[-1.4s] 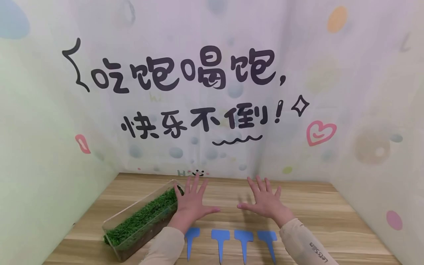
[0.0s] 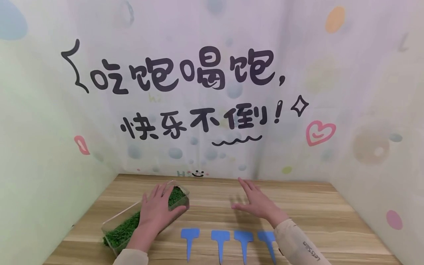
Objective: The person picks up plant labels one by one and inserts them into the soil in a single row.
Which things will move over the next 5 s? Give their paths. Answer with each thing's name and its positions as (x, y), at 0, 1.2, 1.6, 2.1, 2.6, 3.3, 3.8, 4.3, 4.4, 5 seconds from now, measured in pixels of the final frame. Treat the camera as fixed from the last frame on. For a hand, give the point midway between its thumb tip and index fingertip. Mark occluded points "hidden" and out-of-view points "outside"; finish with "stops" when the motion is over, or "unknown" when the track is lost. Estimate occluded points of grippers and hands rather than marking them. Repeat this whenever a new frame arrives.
clear planter box with green grass and soil: (138, 223) (138, 223) (148, 220) (152, 219) (170, 212) (201, 204) (221, 203) stops
left hand: (179, 195) (136, 204) (128, 210) (130, 214) (148, 208) (180, 196) (201, 192) (193, 186) (192, 187) (191, 190)

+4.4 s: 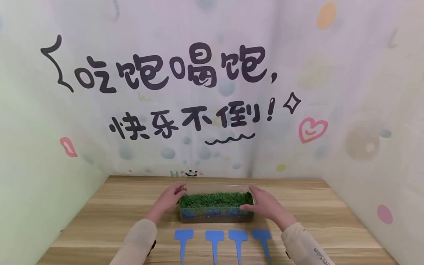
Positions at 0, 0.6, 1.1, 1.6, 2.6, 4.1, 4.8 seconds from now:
left hand: (185, 187) (184, 191) (183, 197) stops
right hand: (244, 196) (237, 196) (221, 202) (206, 213) (192, 221) (182, 232) (182, 239)

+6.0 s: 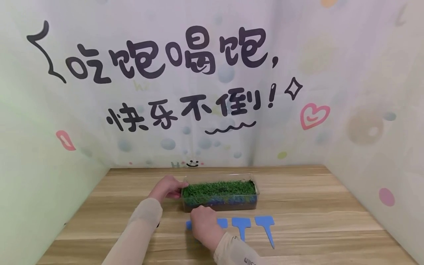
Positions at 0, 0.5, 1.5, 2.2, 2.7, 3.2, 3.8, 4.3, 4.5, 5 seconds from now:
blue T-shaped plant label: (192, 228) (194, 229) (197, 227) (203, 206) (202, 186) (198, 179) (197, 176) (195, 179) (194, 181) (194, 183)
right hand: (197, 224) (199, 226) (200, 231) (202, 210) (201, 189) (197, 178) (196, 177) (194, 179) (193, 181) (194, 186)

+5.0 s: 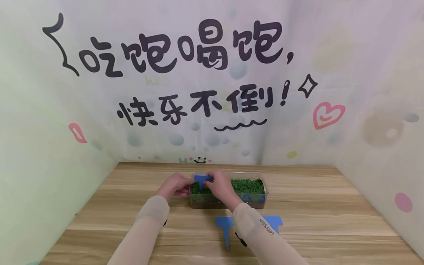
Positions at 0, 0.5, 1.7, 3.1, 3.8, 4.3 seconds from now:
right hand: (203, 183) (202, 184) (202, 184) (216, 208) (222, 219) (222, 224)

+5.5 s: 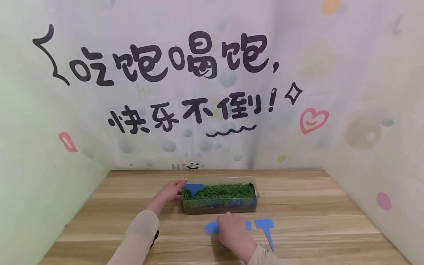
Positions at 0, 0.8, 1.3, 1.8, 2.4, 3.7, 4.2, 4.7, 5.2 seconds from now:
blue T-shaped plant label: (214, 230) (213, 231) (214, 231) (213, 228) (214, 214) (214, 196) (214, 194) (213, 192) (213, 189)
right hand: (219, 235) (219, 235) (220, 238) (216, 235) (218, 220) (214, 203) (214, 200) (213, 198) (213, 194)

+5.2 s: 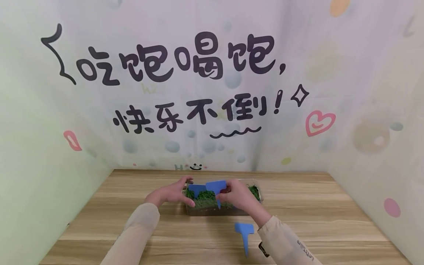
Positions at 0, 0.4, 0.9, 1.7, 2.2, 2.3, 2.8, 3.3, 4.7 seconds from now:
blue T-shaped plant label: (217, 191) (216, 187) (216, 184) (217, 181) (216, 183) (216, 183) (215, 185) (215, 186) (216, 190)
right hand: (216, 196) (216, 193) (215, 188) (215, 184) (214, 186) (214, 186) (213, 188) (213, 187) (214, 193)

